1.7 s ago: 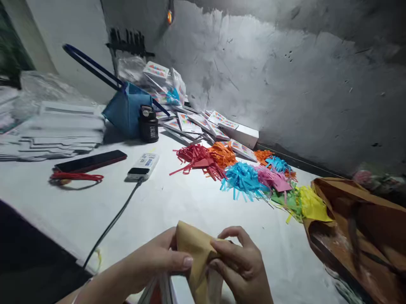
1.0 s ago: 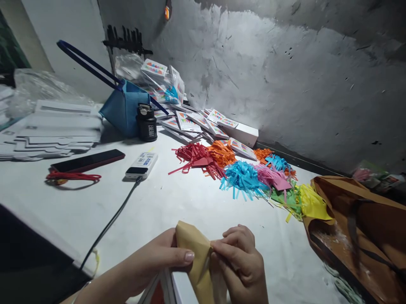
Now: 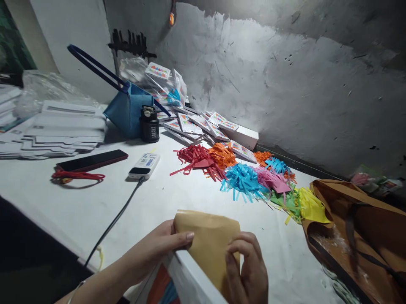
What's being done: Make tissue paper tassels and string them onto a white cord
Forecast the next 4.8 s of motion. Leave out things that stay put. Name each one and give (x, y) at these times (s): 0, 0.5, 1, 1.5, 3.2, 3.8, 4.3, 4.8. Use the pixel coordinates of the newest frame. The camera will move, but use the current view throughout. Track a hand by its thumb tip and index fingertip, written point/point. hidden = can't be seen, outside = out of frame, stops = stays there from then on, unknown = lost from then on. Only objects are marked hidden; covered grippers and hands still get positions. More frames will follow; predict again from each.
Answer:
brown sticker sheet: (209, 245) (247, 156) stops
white tassel package with colorful print: (174, 283) outside outside outside (230, 117) stops
yellow fringed tissue sheet: (312, 207) (312, 207) (312, 207) (312, 207) (312, 207) (312, 207) (312, 207) (308, 198)
left hand: (199, 232)/(208, 223) (185, 252)/(173, 278) (185, 271)/(168, 301) (185, 271)/(171, 301) (259, 175)/(256, 172) unknown
right hand: (235, 248)/(229, 254) outside outside outside/(204, 285) unknown

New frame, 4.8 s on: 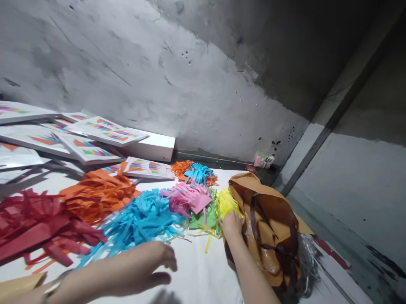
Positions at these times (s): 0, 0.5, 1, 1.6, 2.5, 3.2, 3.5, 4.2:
yellow fringed tissue sheet: (228, 205) (227, 209) (228, 205) (226, 205) (229, 209) (234, 208) (241, 213) (277, 232)
right hand: (220, 217)/(223, 217) (237, 220)/(233, 214) (224, 217)/(220, 211) (222, 220)/(223, 220) (237, 218)/(237, 210) (242, 215)/(250, 208) (255, 215)/(263, 208) (311, 234)/(325, 235)

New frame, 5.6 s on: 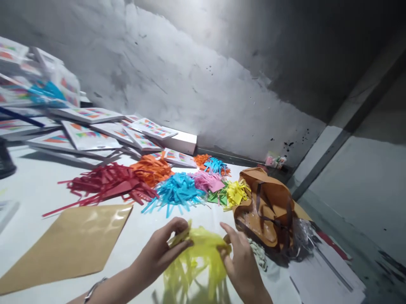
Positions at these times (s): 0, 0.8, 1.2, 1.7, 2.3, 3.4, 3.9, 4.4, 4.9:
yellow fringed tissue sheet: (200, 252) outside (168, 283) (168, 281) (196, 293) (168, 303) (171, 303) (172, 300) (174, 303)
left hand: (189, 239)/(186, 237) (197, 281)/(200, 280) (186, 255)/(171, 261) (181, 254)/(180, 253) outside outside outside outside (161, 281)/(156, 296)
right hand: (225, 250)/(219, 227) outside outside outside/(212, 286) (235, 262)/(223, 246) outside outside outside (193, 279)/(191, 287)

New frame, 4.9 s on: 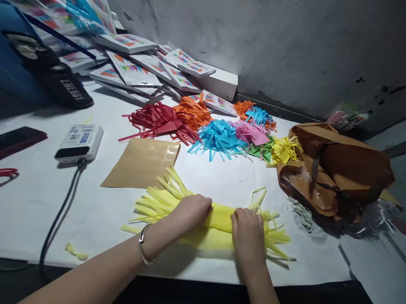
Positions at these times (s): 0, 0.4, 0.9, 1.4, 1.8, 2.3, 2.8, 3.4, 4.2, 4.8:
left hand: (207, 207)/(204, 214) (209, 211)/(210, 206) (203, 218)/(203, 224) (203, 212)/(201, 218) (206, 203)/(202, 211) (209, 216)/(209, 222) (203, 214)/(205, 221) (210, 218)/(208, 224) (206, 211)/(205, 215) (216, 223)/(210, 229)
right hand: (235, 214)/(232, 219) (226, 228)/(218, 226) (232, 231)/(222, 229) (235, 225)/(230, 232) (237, 216)/(233, 217) (224, 224)/(218, 227) (235, 224)/(230, 229) (220, 225)/(217, 229) (232, 223)/(228, 228) (224, 223)/(216, 226)

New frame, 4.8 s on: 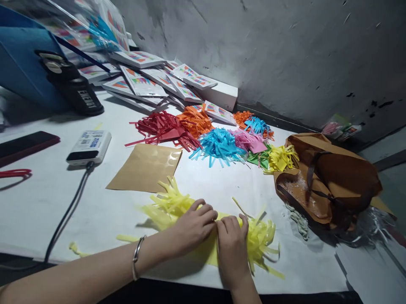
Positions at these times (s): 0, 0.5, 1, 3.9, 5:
yellow fringed tissue sheet: (214, 235) (217, 225) (232, 224) (208, 204) (208, 204)
left hand: (214, 227)/(208, 233) (203, 229)/(214, 214) (264, 253)/(277, 261) (319, 196)/(312, 195) (276, 244)/(267, 244)
right hand: (222, 227)/(214, 230) (317, 243)/(317, 241) (342, 295)/(317, 267) unknown

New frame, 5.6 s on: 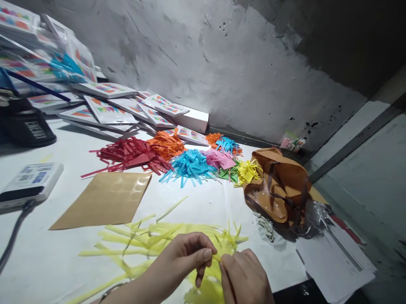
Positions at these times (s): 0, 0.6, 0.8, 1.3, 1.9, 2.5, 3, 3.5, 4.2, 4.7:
yellow fringed tissue sheet: (181, 231) (181, 231) (181, 231) (181, 231) (181, 231) (181, 231) (195, 235) (195, 249) (190, 254) (178, 257)
yellow fringed tissue sheet: (212, 277) (208, 283) (207, 284) (205, 287) (205, 285) (192, 279) (98, 236) (68, 219) stops
left hand: (217, 252)/(215, 260) (215, 258)/(208, 273) (213, 259)/(209, 276) (211, 264)/(216, 268) (210, 266)/(208, 273) (186, 262)/(187, 275) (67, 190)/(78, 186) (178, 264)/(180, 265) (165, 234)/(163, 245) (133, 224)/(142, 220)
right hand: (225, 265)/(219, 270) (219, 268)/(217, 287) (218, 269)/(216, 281) (216, 270)/(212, 278) (217, 270)/(213, 277) unknown

